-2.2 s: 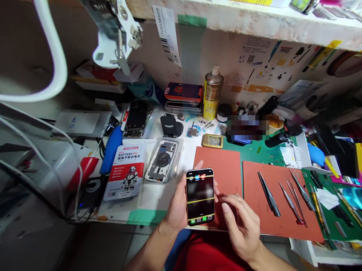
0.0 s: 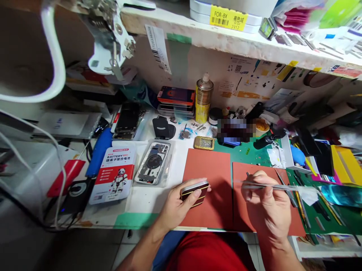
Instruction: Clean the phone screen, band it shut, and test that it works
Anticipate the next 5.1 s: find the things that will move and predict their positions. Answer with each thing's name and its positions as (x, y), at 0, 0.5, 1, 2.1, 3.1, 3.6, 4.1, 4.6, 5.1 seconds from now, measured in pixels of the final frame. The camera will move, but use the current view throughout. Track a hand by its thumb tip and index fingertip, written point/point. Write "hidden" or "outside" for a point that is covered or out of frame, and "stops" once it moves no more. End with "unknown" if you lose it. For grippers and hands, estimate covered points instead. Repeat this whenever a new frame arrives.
white iPhone with yellow rubber bands: (195, 193) (196, 191) (196, 192) (195, 195) (194, 196) (197, 201) (196, 203) (195, 204) (200, 205)
long metal tweezers: (269, 187) (240, 185) (239, 186) (251, 177) (233, 181) (233, 186) stops
left hand: (200, 188)/(206, 182) (202, 190)/(208, 183) (202, 190)/(209, 182) (201, 187)/(207, 181) (192, 176)/(200, 176) (181, 171)/(199, 164) (184, 173)/(199, 163) (185, 173)/(201, 164) (188, 174)/(206, 165)
right hand: (265, 188)/(256, 183) (226, 184)/(228, 182) (224, 184)/(227, 183) (239, 174)/(240, 170) (239, 186)/(228, 174) (214, 211)/(198, 214) (208, 227)/(198, 214) (196, 242)/(197, 216) (201, 236)/(202, 218)

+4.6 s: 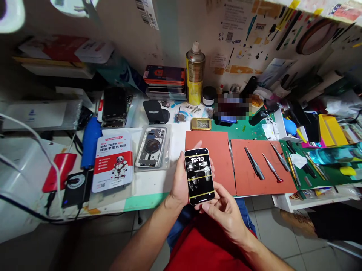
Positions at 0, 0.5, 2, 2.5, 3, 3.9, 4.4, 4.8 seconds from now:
white iPhone with yellow rubber bands: (199, 176) (204, 177) (215, 172) (232, 165) (227, 173) (201, 171) (203, 168) (200, 165)
long metal tweezers: (232, 163) (232, 163) (232, 163) (232, 163) (232, 163) (231, 151) (275, 152) (268, 154)
right hand: (205, 205)/(203, 187) (209, 201)/(208, 188) (209, 198)/(224, 171) (232, 180)/(239, 168) (225, 190)/(232, 172) (239, 172)/(235, 170) (274, 164)/(272, 163) (216, 184)/(208, 180)

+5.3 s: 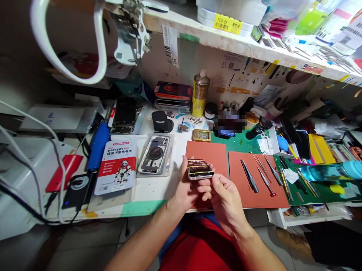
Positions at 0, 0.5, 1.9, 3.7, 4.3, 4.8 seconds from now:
white iPhone with yellow rubber bands: (199, 169) (198, 169) (195, 165) (205, 171) (203, 174) (195, 178)
left hand: (189, 158)/(212, 166) (188, 160)/(209, 164) (195, 157)/(183, 144) (181, 150)/(188, 144) (186, 157)/(194, 143) (183, 157)/(193, 145)
right hand: (213, 175)/(205, 181) (212, 173)/(205, 178) (211, 182)/(208, 172) (221, 184)/(197, 187) (217, 182)/(190, 194) (215, 187)/(210, 189)

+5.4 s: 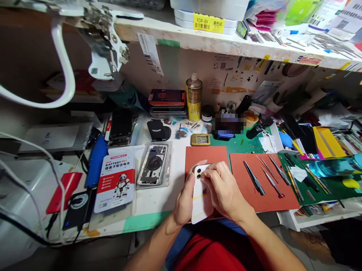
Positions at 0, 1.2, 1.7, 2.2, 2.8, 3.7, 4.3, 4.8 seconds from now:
left hand: (192, 171)/(205, 164) (194, 174)/(204, 165) (193, 173)/(202, 163) (194, 175)/(205, 165) (192, 175)/(206, 165) (193, 173)/(205, 160) (201, 180)/(195, 160) (201, 179)/(201, 162)
right hand: (208, 178)/(202, 181) (217, 175)/(215, 171) (216, 173)/(214, 168) (204, 172)/(203, 161) (201, 177)/(202, 161) (226, 168)/(223, 162) (227, 176)/(224, 171) (218, 182)/(219, 175)

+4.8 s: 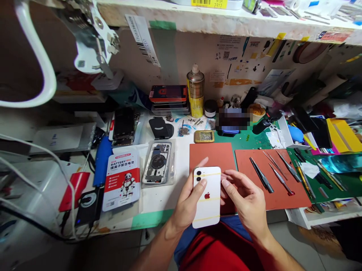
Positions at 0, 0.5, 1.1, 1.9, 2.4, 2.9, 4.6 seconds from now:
white iPhone with yellow rubber bands: (206, 196) (205, 197) (201, 191) (203, 189) (205, 192) (208, 187) (205, 189)
left hand: (206, 178)/(205, 160) (197, 174)/(201, 160) (187, 171)/(195, 154) (190, 169)/(197, 155) (197, 171)/(203, 161) (202, 170)/(202, 156) (186, 166)/(200, 155)
right hand: (224, 181)/(225, 174) (226, 182)/(224, 176) (213, 215)/(215, 203) (200, 223)/(208, 202) (207, 221)/(206, 200) (213, 216)/(211, 192) (219, 196)/(194, 210)

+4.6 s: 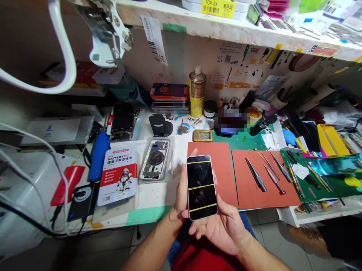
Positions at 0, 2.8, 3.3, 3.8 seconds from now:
white iPhone with yellow rubber bands: (201, 187) (235, 172) stops

